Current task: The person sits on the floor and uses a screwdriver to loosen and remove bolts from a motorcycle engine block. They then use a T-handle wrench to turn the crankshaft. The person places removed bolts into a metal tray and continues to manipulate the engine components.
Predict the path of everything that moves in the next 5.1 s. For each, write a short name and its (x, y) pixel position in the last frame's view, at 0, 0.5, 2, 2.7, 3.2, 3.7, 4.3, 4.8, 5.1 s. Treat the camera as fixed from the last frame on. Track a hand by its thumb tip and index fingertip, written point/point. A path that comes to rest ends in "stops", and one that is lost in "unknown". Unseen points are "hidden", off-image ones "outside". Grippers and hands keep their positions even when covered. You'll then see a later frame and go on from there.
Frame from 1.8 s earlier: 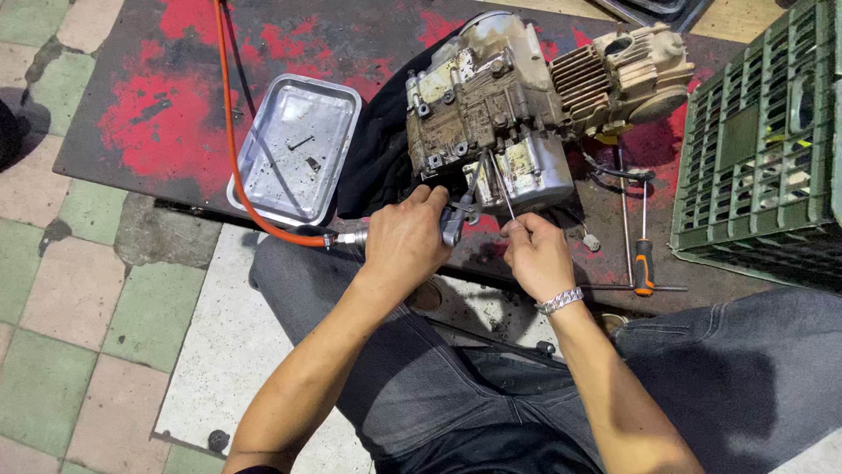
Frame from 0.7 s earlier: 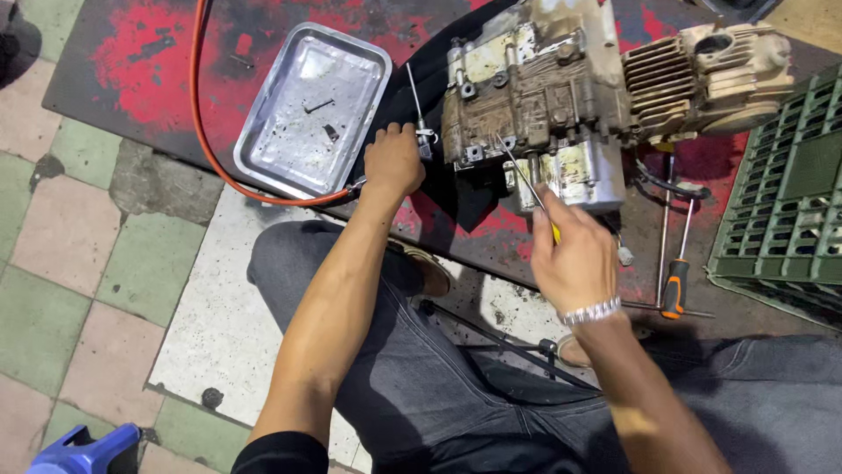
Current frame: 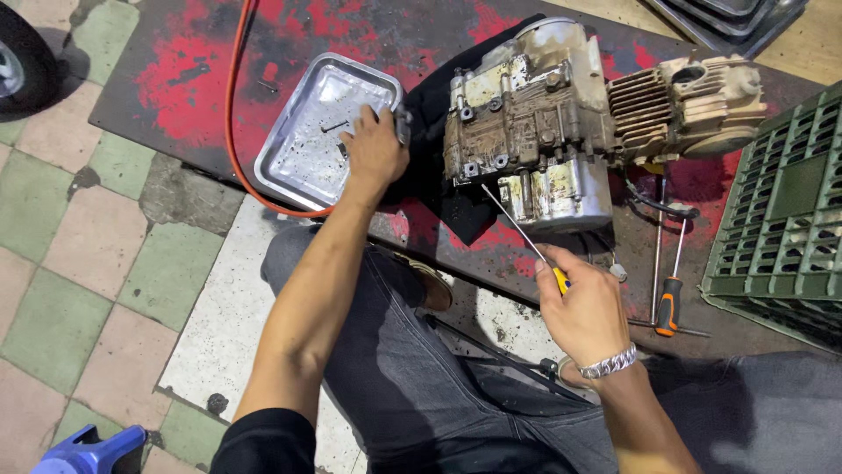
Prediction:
silver air blow gun with orange hose: (387, 150) (413, 184) (428, 251) (415, 257) (415, 264) (401, 253) (378, 164) (386, 168) (386, 168)
yellow-handled screwdriver: (543, 258) (536, 264) (573, 271) (560, 279) (545, 280) (546, 278) (554, 285) (566, 270) (577, 273)
left hand: (407, 136)/(387, 119) (429, 183)/(412, 165) (435, 240)/(423, 226) (412, 256)/(409, 232) (433, 263)/(421, 245) (406, 250)/(407, 224) (382, 158)/(373, 132) (569, 238)/(557, 269) (579, 247)/(569, 281)
right hand: (541, 264)/(543, 247) (537, 271)/(537, 257) (572, 278)/(574, 266) (556, 282)/(557, 266) (545, 286)/(548, 274) (544, 280)/(548, 272) (554, 295)/(549, 288) (568, 279)/(569, 258) (580, 284)/(581, 265)

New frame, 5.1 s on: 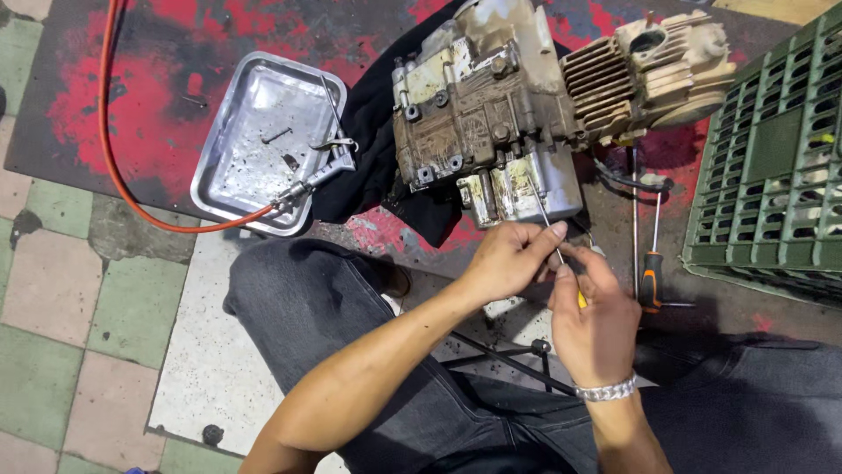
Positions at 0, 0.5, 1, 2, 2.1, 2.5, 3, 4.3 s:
yellow-handled screwdriver: (560, 255) (542, 246) (524, 237) (540, 253) (541, 250) (537, 242) (548, 247) (535, 228)
left hand: (560, 227)/(553, 262) (544, 211)/(536, 249) (521, 206)/(527, 234) (540, 224)/(530, 254) (542, 222)/(535, 255) (535, 217)/(537, 246) (544, 217)/(548, 254) (528, 198)/(528, 225)
right hand: (563, 270)/(563, 248) (542, 258)/(540, 245) (523, 245)/(524, 231) (541, 267)/(542, 252) (544, 268)/(543, 252) (541, 254)/(543, 244) (551, 254)/(553, 246) (534, 239)/(533, 230)

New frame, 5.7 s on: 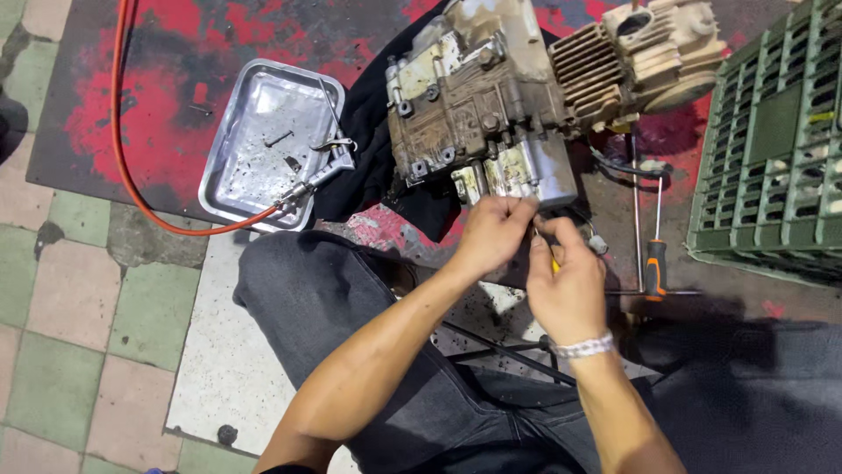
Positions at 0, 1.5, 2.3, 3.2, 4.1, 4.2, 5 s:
yellow-handled screwdriver: (538, 230) (518, 223) (501, 214) (505, 212) (506, 209) (509, 206) (536, 169)
left hand: (533, 200)/(530, 226) (519, 201)/(517, 227) (502, 184)/(501, 210) (503, 179)/(506, 208) (503, 180)/(515, 214) (505, 181)/(517, 213) (527, 156)/(549, 192)
right hand: (538, 239)/(539, 229) (518, 239)/(519, 232) (501, 226)/(499, 216) (503, 224)/(502, 212) (503, 223)/(499, 203) (505, 217)/(504, 204) (545, 184)/(534, 166)

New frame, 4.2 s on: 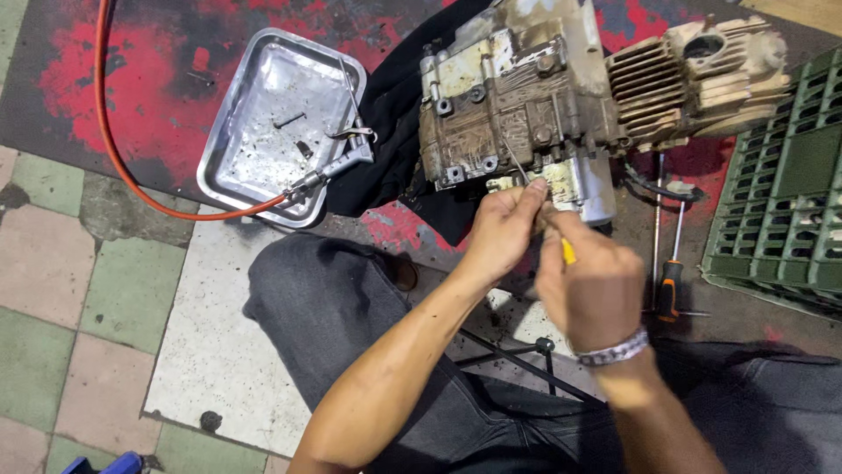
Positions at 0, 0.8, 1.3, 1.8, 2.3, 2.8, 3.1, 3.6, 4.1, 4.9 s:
yellow-handled screwdriver: (546, 217) (586, 183) (569, 165) (588, 135) (583, 130) (581, 148) (532, 229) (577, 172) (498, 243) (480, 261)
left hand: (539, 187)/(547, 222) (570, 164)/(589, 205) (556, 143)/(566, 185) (571, 119)/(590, 154) (568, 115)/(599, 137) (582, 124)/(605, 140) (529, 191)/(544, 226) (549, 154)/(576, 184) (482, 215)/(494, 235) (475, 225)/(477, 240)
right hand: (549, 233)/(549, 218) (606, 206)/(592, 183) (600, 185)/(579, 165) (617, 134)/(607, 128) (603, 156)/(634, 137) (577, 156)/(602, 151) (519, 246)/(524, 229) (587, 176)/(590, 166) (510, 277)/(518, 240) (469, 299)/(478, 291)

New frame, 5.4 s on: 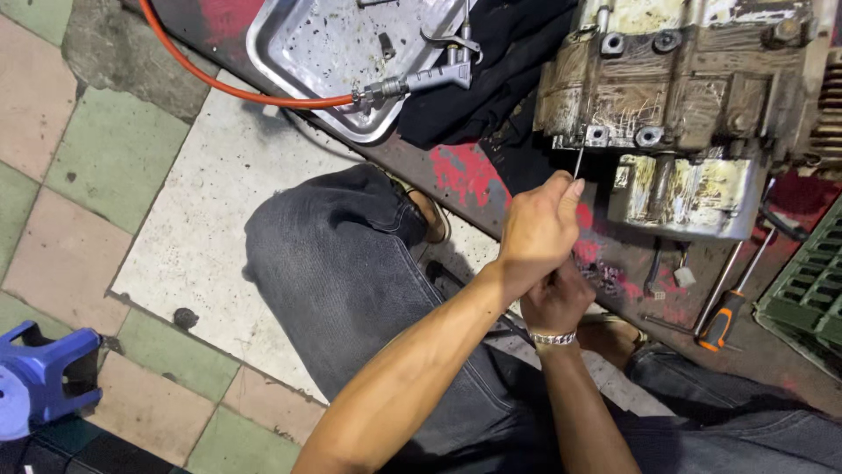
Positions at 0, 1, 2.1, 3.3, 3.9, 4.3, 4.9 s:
yellow-handled screwdriver: (564, 226) (593, 245) (567, 235) (584, 255) (599, 250) (598, 249) (615, 261)
left hand: (578, 185)/(570, 196) (604, 198)/(600, 209) (582, 189)/(576, 204) (599, 203)/(592, 230) (596, 194)/(595, 223) (595, 191)/(592, 220) (641, 220)/(615, 235)
right hand: (543, 255)/(549, 257) (576, 277)/(582, 259) (544, 268)/(539, 261) (574, 281)/(558, 278) (597, 277)/(576, 275) (602, 266)/(582, 272) (601, 282)/(580, 296)

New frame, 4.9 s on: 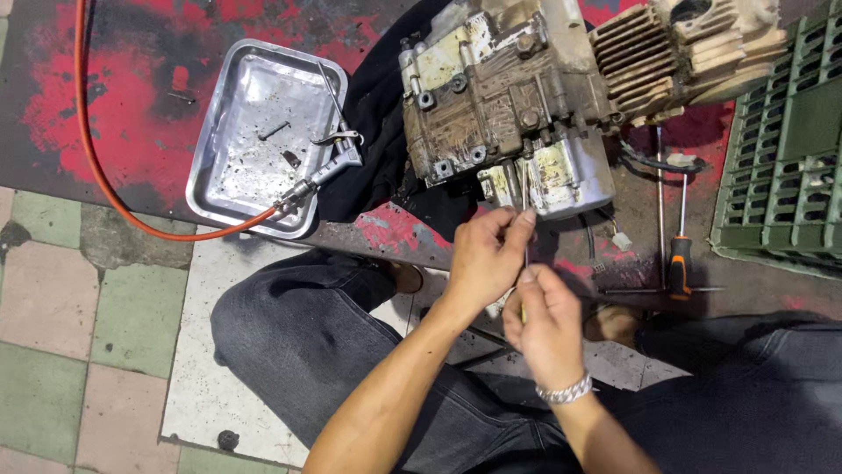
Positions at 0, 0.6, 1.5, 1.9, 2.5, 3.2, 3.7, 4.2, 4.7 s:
silver air blow gun with orange hose: (341, 161) (341, 161) (341, 161) (341, 161) (341, 161) (341, 161) (341, 161) (318, 134) (441, 296)
yellow-handled screwdriver: (526, 253) (520, 239) (523, 242) (509, 246) (514, 241) (514, 242) (518, 268) (501, 261) (560, 253)
left hand: (527, 212)/(520, 230) (524, 205)/(513, 226) (529, 207)/(513, 228) (514, 196)/(502, 226) (516, 194)/(504, 224) (520, 194)/(504, 225) (503, 211)/(475, 239) (323, 142)/(310, 109) (412, 264)/(415, 211)
right hand: (523, 274)/(511, 293) (519, 261)/(516, 277) (514, 268)/(507, 283) (511, 258)/(503, 274) (511, 260)/(505, 278) (519, 258)/(509, 271) (523, 282)/(520, 305) (498, 274)/(509, 301) (558, 261)/(555, 295)

